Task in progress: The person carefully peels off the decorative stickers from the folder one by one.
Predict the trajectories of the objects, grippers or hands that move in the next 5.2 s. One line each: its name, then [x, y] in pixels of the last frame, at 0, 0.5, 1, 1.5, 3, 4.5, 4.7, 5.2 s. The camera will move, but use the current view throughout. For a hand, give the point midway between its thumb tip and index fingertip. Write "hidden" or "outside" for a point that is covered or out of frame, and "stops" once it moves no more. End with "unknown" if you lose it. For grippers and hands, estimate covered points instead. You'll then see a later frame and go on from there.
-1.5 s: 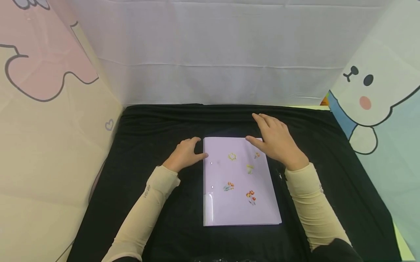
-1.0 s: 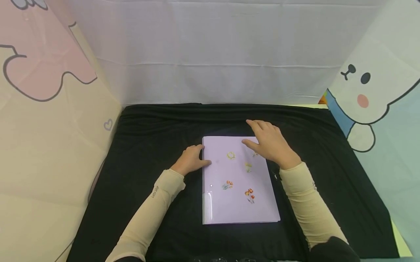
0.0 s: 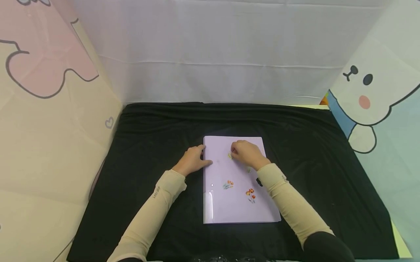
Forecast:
pale yellow sticker: [230, 156] [230, 156] [230, 157] [229, 156] [255, 151] hidden hidden hidden
right hand: [232, 152] [232, 154] [233, 154] [231, 154] [260, 148] [275, 147] [269, 147] [257, 151]

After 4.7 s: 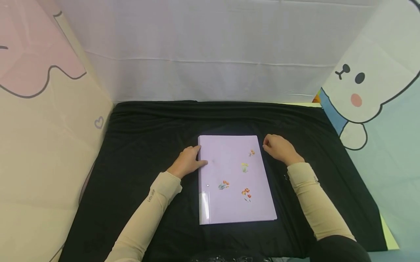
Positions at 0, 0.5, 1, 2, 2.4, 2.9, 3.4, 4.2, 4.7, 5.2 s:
small orange flower sticker: [252, 153] [252, 153] [251, 154] [258, 148] [275, 148] stops
right hand: [264, 145] [253, 150] [252, 151] [261, 145] [278, 145] [291, 149] [289, 148] [265, 145] [254, 152] [248, 161]

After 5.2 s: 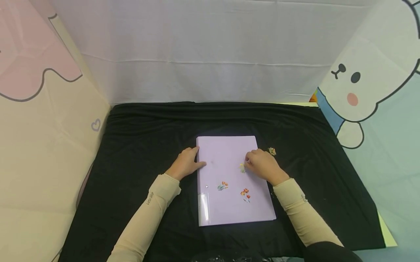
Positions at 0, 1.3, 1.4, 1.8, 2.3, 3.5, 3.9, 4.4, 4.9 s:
yellow and green flower sticker: [243, 168] [249, 162] [255, 162] [274, 165] [271, 163] stops
right hand: [247, 161] [253, 160] [259, 160] [283, 163] [288, 163] [233, 173] [223, 180] stops

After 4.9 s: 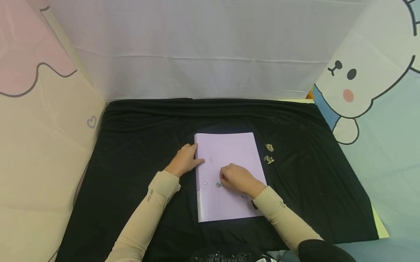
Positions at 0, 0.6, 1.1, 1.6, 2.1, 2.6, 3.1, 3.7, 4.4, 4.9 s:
tulip sticker with teal leaves: [219, 184] [219, 184] [231, 176] [269, 172] [274, 172] stops
right hand: [221, 179] [222, 179] [238, 176] [274, 172] [286, 171] [278, 168] [253, 175] [243, 186] stops

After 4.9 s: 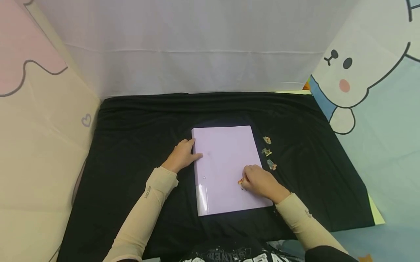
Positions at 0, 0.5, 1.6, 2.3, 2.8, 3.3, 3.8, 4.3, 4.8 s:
red and orange flower sticker: [241, 184] [241, 185] [241, 184] [240, 184] [252, 180] [284, 176] [292, 173] [294, 172] [292, 175]
right hand: [244, 180] [242, 180] [242, 179] [242, 179] [257, 178] [289, 174] [298, 171] [302, 169] [292, 159]

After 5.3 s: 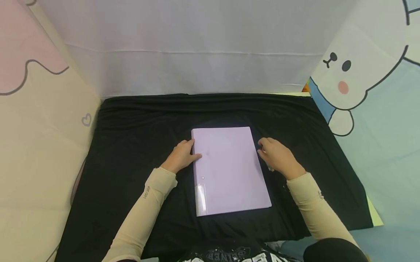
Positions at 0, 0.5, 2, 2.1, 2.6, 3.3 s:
purple folder: [228, 170] [228, 170] [223, 161] [223, 159] [215, 156] hidden
left hand: [196, 147] [196, 147] [198, 131] [197, 128] [194, 121] unknown
right hand: [259, 148] [247, 158] [249, 152] [249, 148] [221, 142] unknown

